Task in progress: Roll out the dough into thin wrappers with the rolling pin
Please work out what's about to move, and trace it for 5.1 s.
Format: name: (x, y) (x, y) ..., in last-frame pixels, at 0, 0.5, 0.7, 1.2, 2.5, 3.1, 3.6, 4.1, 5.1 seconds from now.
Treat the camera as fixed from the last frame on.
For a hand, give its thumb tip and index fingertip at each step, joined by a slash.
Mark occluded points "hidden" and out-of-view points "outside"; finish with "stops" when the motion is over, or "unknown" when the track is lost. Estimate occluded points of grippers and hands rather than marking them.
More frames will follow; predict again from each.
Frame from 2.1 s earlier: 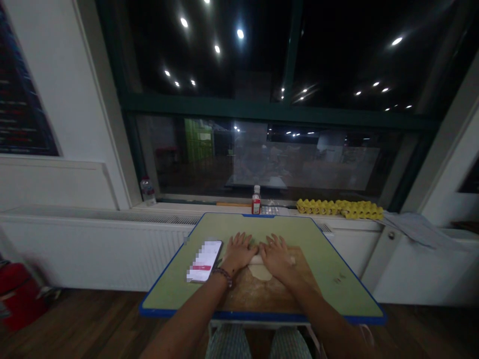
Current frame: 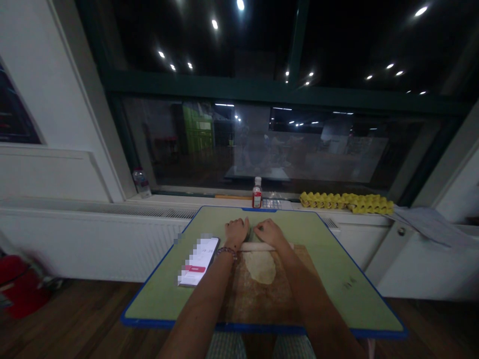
wooden rolling pin: (258, 246) (257, 246) (257, 246) (257, 245) (258, 248) (259, 250) (260, 253) (259, 257) (259, 265)
left hand: (248, 221)/(244, 223) (247, 219)/(243, 224) (247, 219)/(243, 223) (247, 219)/(243, 223) (250, 230)/(244, 230) (251, 236)/(244, 233) (252, 241)/(249, 242) (253, 246)/(253, 245) (254, 255)/(258, 247)
right hand: (255, 228)/(255, 231) (255, 227)/(255, 230) (255, 227)/(254, 230) (254, 225)/(255, 229) (255, 235)/(260, 226) (256, 239)/(262, 227) (251, 242)/(257, 234) unknown

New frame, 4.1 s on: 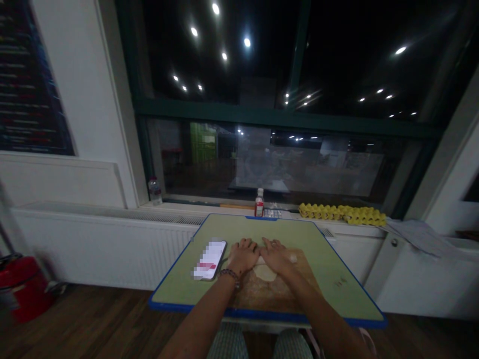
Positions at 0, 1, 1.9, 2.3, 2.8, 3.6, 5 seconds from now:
left hand: (257, 249)/(257, 249) (258, 256)/(261, 250) (259, 253)/(262, 249) (260, 246)/(260, 240) (259, 242)/(259, 238) (258, 237)/(254, 235) (256, 234)/(253, 237)

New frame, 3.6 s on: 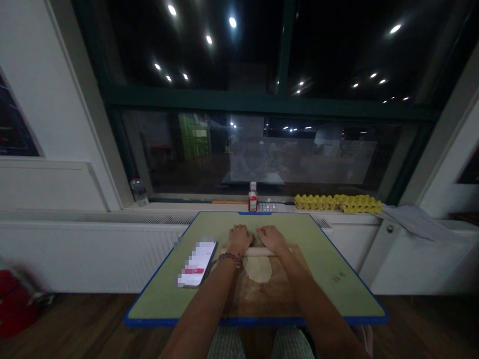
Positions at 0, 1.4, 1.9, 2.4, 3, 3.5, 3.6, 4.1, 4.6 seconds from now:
wooden rolling pin: (257, 251) (256, 250) (256, 253) (257, 257) (258, 263) (259, 267) (260, 270) (258, 267) (260, 281)
left hand: (251, 234)/(247, 232) (249, 231)/(246, 234) (249, 238)/(246, 239) (252, 249)/(253, 249) (255, 250)/(253, 239) (255, 256)/(255, 246) (254, 263)/(256, 251) (251, 254)/(251, 243) (250, 280)/(252, 264)

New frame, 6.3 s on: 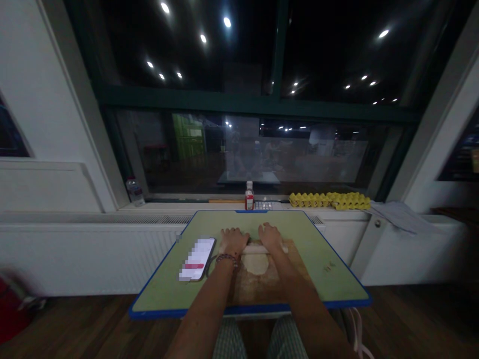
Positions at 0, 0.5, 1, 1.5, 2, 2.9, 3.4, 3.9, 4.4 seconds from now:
right hand: (257, 234)/(262, 230) (262, 228)/(264, 230) (262, 230)/(263, 234) (262, 231)/(263, 234) (255, 230)/(256, 234) (251, 228)/(250, 232) stops

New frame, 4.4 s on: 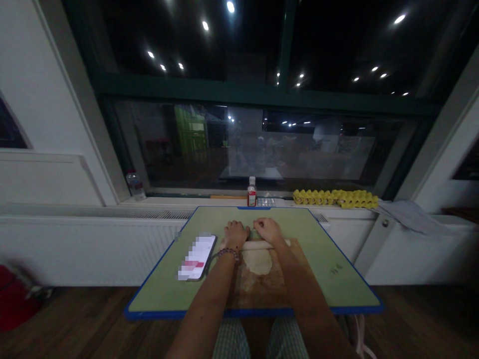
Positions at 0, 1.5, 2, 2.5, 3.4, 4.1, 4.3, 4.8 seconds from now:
right hand: (255, 222)/(254, 228) (255, 223)/(255, 229) (255, 223)/(255, 228) (255, 223)/(255, 229) (255, 223)/(254, 229) (255, 222)/(255, 229) (256, 222)/(255, 229) (267, 223)/(270, 225)

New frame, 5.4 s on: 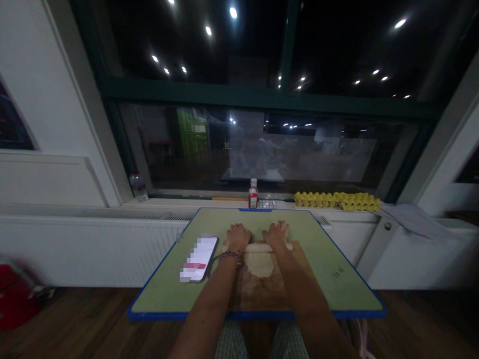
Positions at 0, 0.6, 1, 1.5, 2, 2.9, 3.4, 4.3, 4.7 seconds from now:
right hand: (266, 231)/(273, 227) (266, 231)/(272, 227) (266, 233)/(272, 230) (265, 233)/(272, 231) (266, 230)/(271, 231) (266, 223)/(267, 225) (266, 223)/(266, 226) stops

